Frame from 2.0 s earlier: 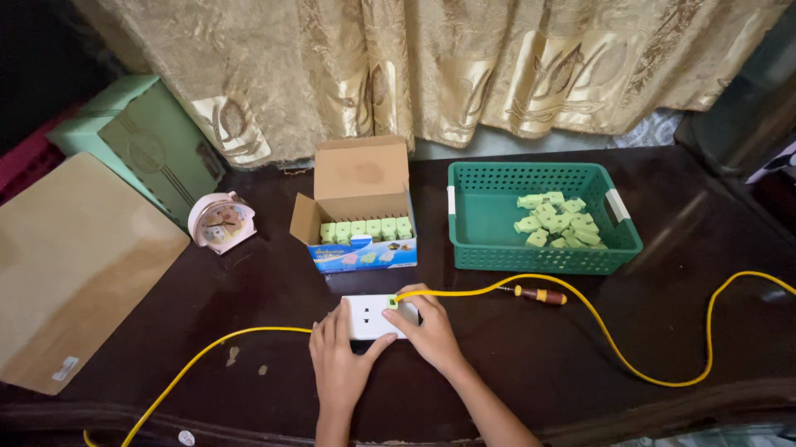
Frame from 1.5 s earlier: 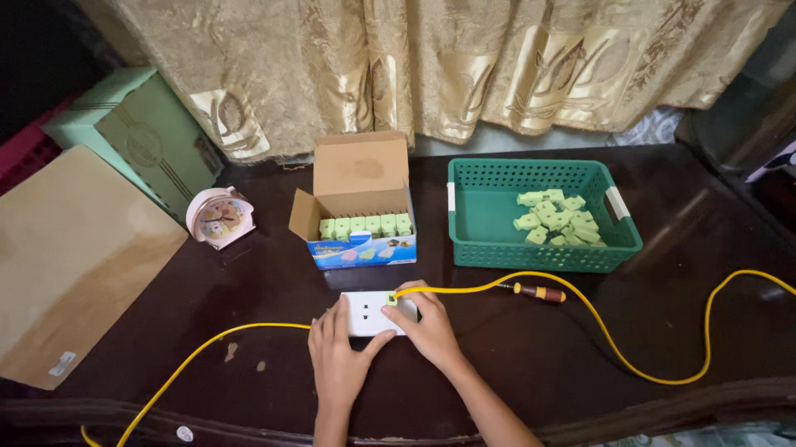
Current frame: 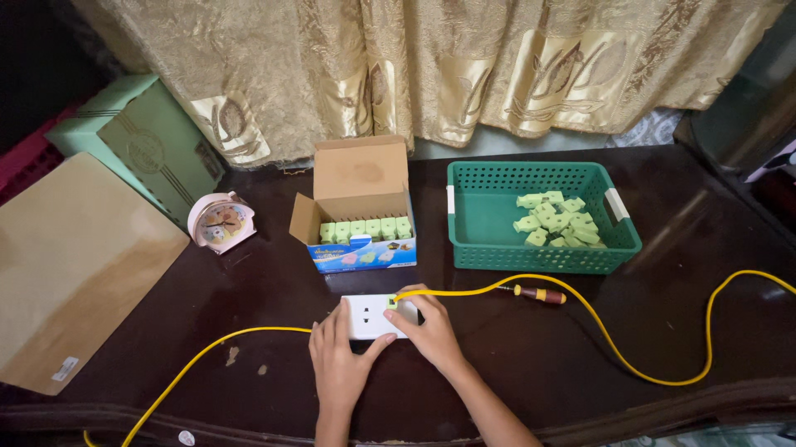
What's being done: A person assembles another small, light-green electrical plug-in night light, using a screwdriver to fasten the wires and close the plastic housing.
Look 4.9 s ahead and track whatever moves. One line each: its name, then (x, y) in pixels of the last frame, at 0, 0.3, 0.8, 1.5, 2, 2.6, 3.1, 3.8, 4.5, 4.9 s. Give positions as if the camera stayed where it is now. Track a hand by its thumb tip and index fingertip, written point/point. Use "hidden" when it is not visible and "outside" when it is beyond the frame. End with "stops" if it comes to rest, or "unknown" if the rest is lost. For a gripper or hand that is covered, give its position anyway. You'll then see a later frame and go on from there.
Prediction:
light-green plug housing: (392, 304) (391, 304) (392, 304) (392, 305) (392, 306) (405, 296) (402, 299) (394, 304) (393, 311) (393, 311)
right hand: (387, 312)/(393, 308) (388, 312)/(393, 306) (388, 312)/(394, 306) (388, 313)/(394, 307) (384, 317)/(389, 300) (399, 306)/(404, 299) (396, 308)/(400, 290) (386, 318)/(403, 312) (396, 328)/(389, 296) (420, 308)/(404, 300)

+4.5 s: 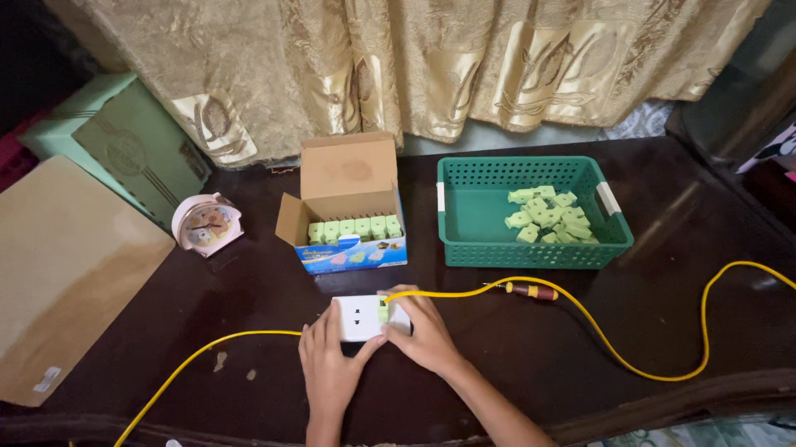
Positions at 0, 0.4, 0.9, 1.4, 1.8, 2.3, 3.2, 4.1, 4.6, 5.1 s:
right hand: (386, 329)/(378, 296) (410, 308)/(394, 300) (411, 308)/(393, 300) (411, 308)/(395, 301) (410, 307)/(395, 302) (410, 308)/(394, 303) (399, 313)/(389, 308) (382, 323)/(383, 301) (371, 319)/(378, 302) (373, 317)/(380, 301)

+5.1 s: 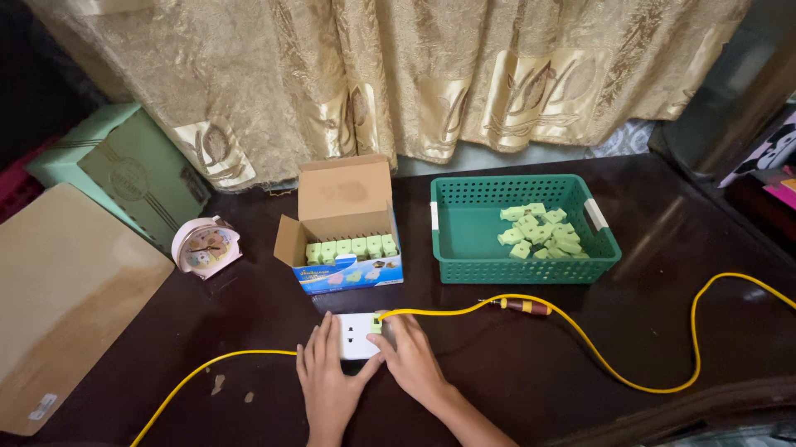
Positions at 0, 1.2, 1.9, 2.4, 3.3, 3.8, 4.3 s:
light-green plug housing: (376, 325) (476, 317) (481, 328) stops
yellow cable: (601, 360) (671, 340) (683, 333) stops
red and yellow screwdriver: (522, 305) (521, 306) (496, 302) (490, 305) (482, 306) stops
left hand: (381, 356)/(336, 318) (480, 329)/(469, 311) (482, 337)/(475, 313) (483, 340)/(476, 313) (480, 340)/(478, 314) (478, 337)/(472, 314) (472, 338)/(476, 315)
right hand: (372, 335)/(378, 319) (523, 321)/(533, 303) (498, 295)/(504, 293) (487, 303)/(491, 297) (485, 303)/(475, 274) (483, 298)/(482, 290) (487, 291)/(468, 285)

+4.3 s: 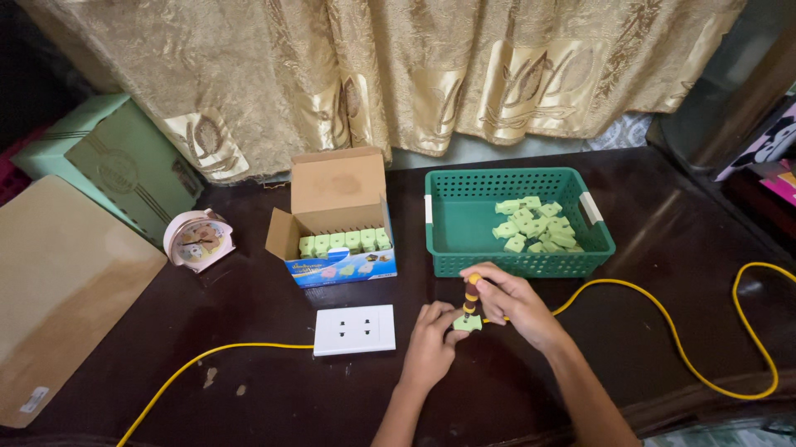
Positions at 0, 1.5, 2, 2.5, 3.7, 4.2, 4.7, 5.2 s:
light-green plug housing: (468, 323) (466, 320) (465, 320) (467, 320) (462, 320) (466, 319) (470, 343) (469, 344)
red and yellow screwdriver: (471, 294) (470, 294) (471, 294) (478, 294) (469, 290) (476, 288) (493, 287) (488, 294)
left hand: (464, 330)/(467, 308) (469, 332)/(463, 305) (469, 332)/(459, 301) (470, 331)/(459, 303) (469, 331)/(458, 301) (467, 332)/(451, 290) (473, 356)/(450, 303) (484, 355)/(463, 322)
right hand: (477, 284)/(459, 278) (475, 282)/(465, 258) (470, 281)/(468, 286) (466, 281)/(484, 280) (476, 276)/(466, 261) (476, 281)/(473, 267) (499, 274)/(495, 264) (495, 280)/(496, 277)

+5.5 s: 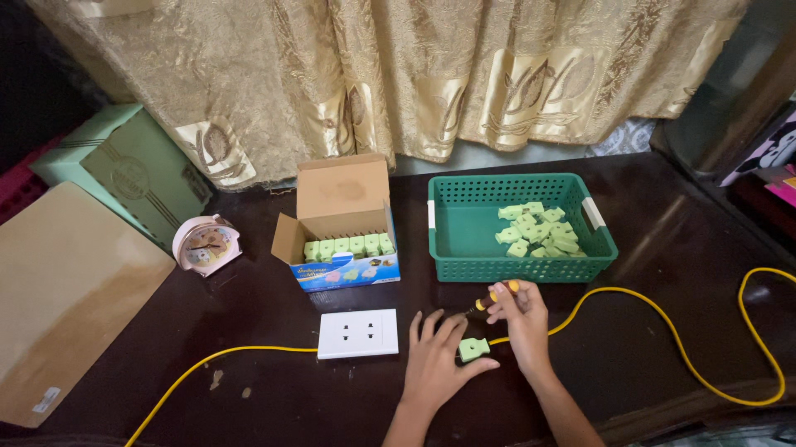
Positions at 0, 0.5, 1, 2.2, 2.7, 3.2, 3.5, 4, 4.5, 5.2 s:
light-green plug housing: (474, 349) (474, 349) (471, 347) (467, 338) stops
yellow cable: (673, 332) (673, 332) (673, 332) (677, 334) (678, 334) (679, 333) (678, 332) (682, 331) (716, 321) (709, 323)
red and yellow screwdriver: (490, 299) (509, 300) (505, 299) (509, 299) (509, 299) (509, 299) (509, 299) (509, 299) (507, 297) (493, 313)
small brass plug prong: hidden hidden hidden hidden hidden hidden hidden (455, 325) (437, 324) (446, 302)
left hand: (498, 363)/(465, 322) (494, 357)/(456, 310) (479, 360)/(463, 335) (478, 369)/(467, 308) (475, 362)/(470, 323) (465, 341)/(461, 314) (455, 332)/(457, 334) (453, 324)/(453, 326) (429, 325)/(429, 331) (435, 310)/(438, 305)
right hand: (498, 286)/(501, 287) (517, 308)/(520, 298) (516, 307)/(521, 287) (485, 342)/(490, 342) (487, 340)/(490, 344) (496, 334)/(497, 334) (499, 333)/(500, 331) (506, 328)/(507, 326) (528, 290)/(536, 282) (485, 321)/(489, 299)

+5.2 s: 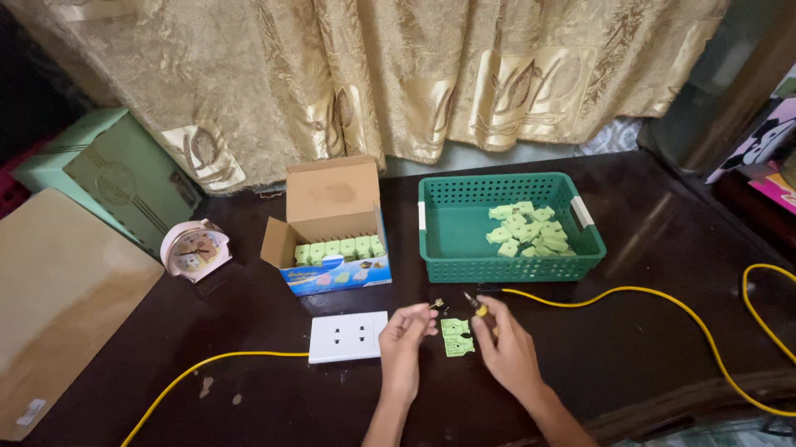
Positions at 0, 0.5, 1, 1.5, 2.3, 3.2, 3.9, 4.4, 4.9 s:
red and yellow screwdriver: (484, 314) (473, 323) (474, 325) (473, 326) stops
left hand: (426, 312)/(428, 307) (439, 319)/(435, 303) (441, 320)/(440, 309) (440, 323)/(439, 311) (440, 324)/(442, 320) stops
right hand: (476, 322)/(479, 300) (465, 332)/(471, 317) (466, 331)/(467, 319) (466, 331)/(464, 318) (461, 341)/(476, 327) (461, 340)/(467, 311) (465, 331)/(465, 321) (462, 338)/(469, 305) (462, 334)/(466, 326)

